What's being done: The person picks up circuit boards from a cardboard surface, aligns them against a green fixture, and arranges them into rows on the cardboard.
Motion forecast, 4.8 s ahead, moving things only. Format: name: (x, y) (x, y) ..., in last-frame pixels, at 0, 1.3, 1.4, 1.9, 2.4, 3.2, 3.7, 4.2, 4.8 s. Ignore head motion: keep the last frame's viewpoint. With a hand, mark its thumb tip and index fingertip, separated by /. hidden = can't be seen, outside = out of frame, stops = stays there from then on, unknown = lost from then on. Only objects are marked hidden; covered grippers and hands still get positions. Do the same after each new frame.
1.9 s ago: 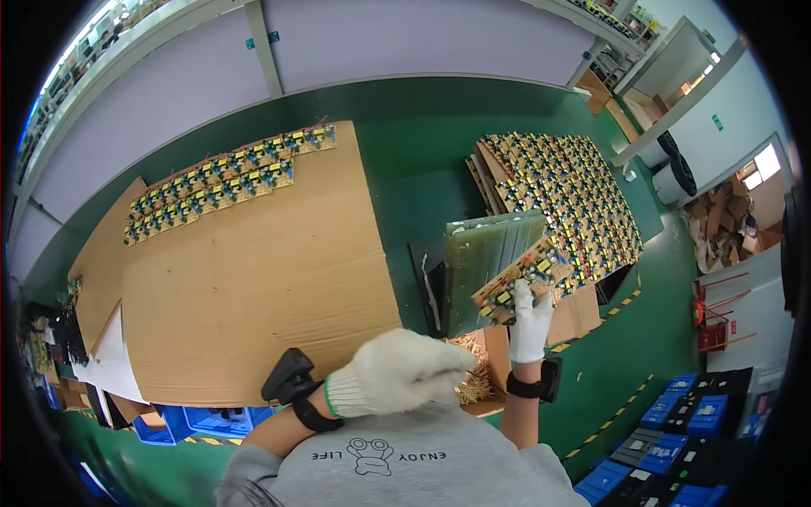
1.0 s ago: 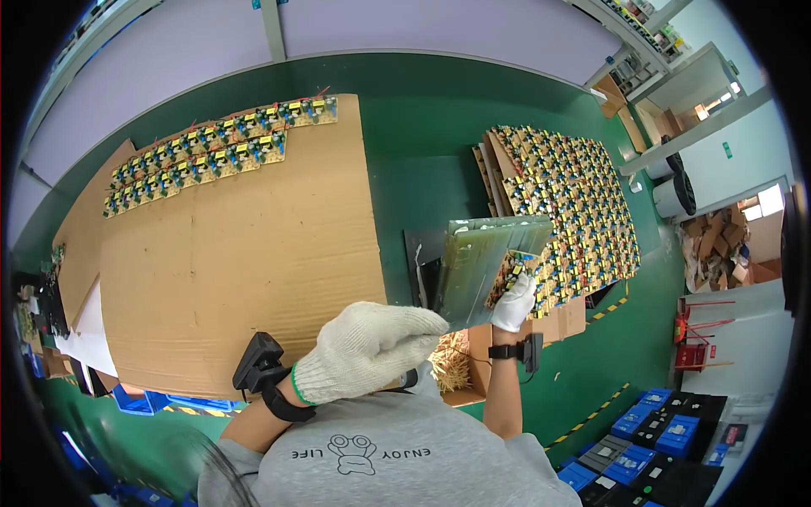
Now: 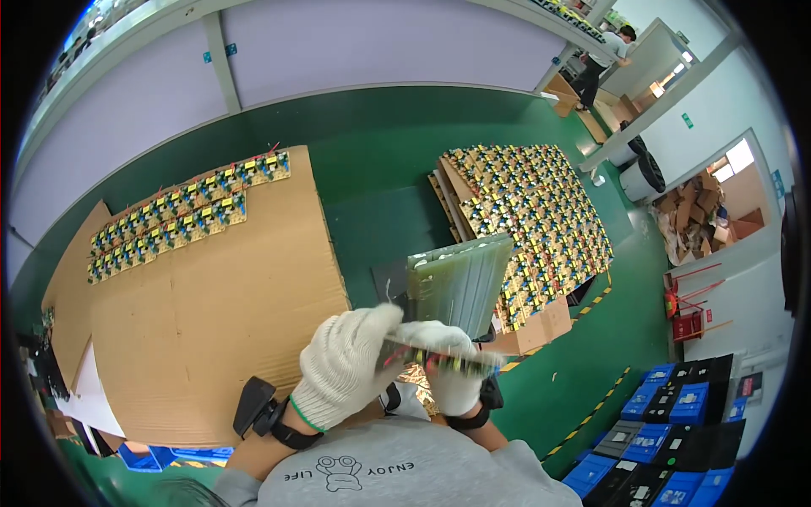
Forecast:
yellow circuit board panel: (437, 359) (486, 295) (484, 294) (485, 294) (488, 283) (393, 367) (333, 326) (270, 324) (271, 314)
small yellow circuit board: hidden hidden hidden hidden hidden hidden hidden (328, 270) (290, 220)
left hand: (401, 363)/(393, 308) (384, 352)/(385, 297) (384, 352)/(385, 298) (384, 353)/(385, 303) (385, 348)/(376, 308) (367, 364)/(379, 327) (319, 349)/(307, 306) (287, 340)/(252, 308) (285, 332)/(249, 296)
right hand: (505, 337)/(425, 333) (474, 300)/(480, 301) (475, 300)/(480, 300) (474, 297)/(480, 298) (483, 287)/(492, 292) (379, 402)/(398, 326) (354, 270)/(360, 292) (311, 222)/(306, 233) (295, 246)/(293, 201)

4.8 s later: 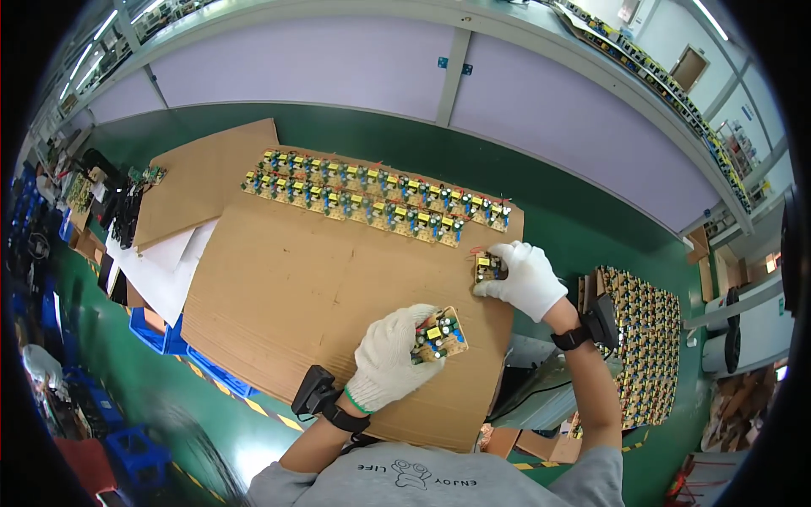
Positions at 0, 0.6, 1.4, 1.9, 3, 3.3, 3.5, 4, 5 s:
yellow circuit board panel: (438, 336) (438, 336) (438, 349) (415, 336) (438, 327) (438, 325) (444, 327) (388, 333) hidden
small yellow circuit board: (488, 267) (473, 237) stops
small yellow circuit board: hidden hidden hidden (460, 328) (474, 338) (473, 338) (487, 338) (521, 257) (497, 246)
left hand: (438, 355)/(431, 312) (436, 356)/(431, 314) (437, 357)/(434, 321) (429, 341)/(420, 307) (445, 338)/(429, 298) (447, 341)/(433, 298) (449, 340)/(436, 300) (424, 344)/(396, 296) (440, 351)/(418, 306)
right hand: (478, 289)/(494, 251) (458, 252)/(481, 227) (443, 307)/(446, 325) (462, 300)/(479, 278) (475, 356)/(471, 311) (471, 349)/(471, 315) (480, 350)/(485, 317) (511, 271)/(530, 242) (453, 327)/(454, 309)

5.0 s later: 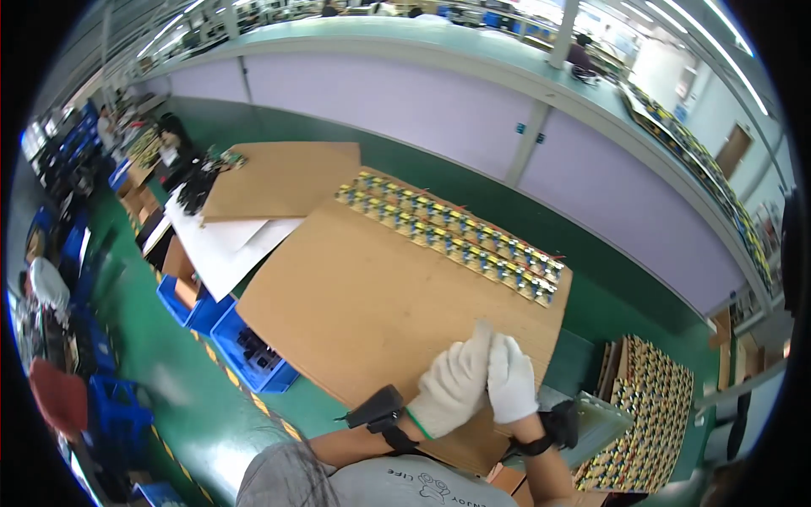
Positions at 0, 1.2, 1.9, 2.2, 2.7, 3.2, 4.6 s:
yellow circuit board panel: hidden (328, 247) (333, 242) (326, 245) (317, 241) (316, 240) (331, 215)
small yellow circuit board: hidden (370, 272) (355, 251) (357, 257) (344, 241) (344, 241) (348, 225)
left hand: (482, 371)/(475, 326) (326, 276)/(346, 205) (325, 259)/(330, 231) (321, 261)/(325, 234) (309, 251)/(316, 213) (315, 259)/(324, 205) (325, 224)/(326, 202)
right hand: (497, 352)/(500, 338) (373, 277)/(389, 254) (344, 267)/(363, 237) (342, 276)/(367, 244) (328, 244)/(332, 245) (329, 269)/(329, 255) (343, 242)/(366, 225)

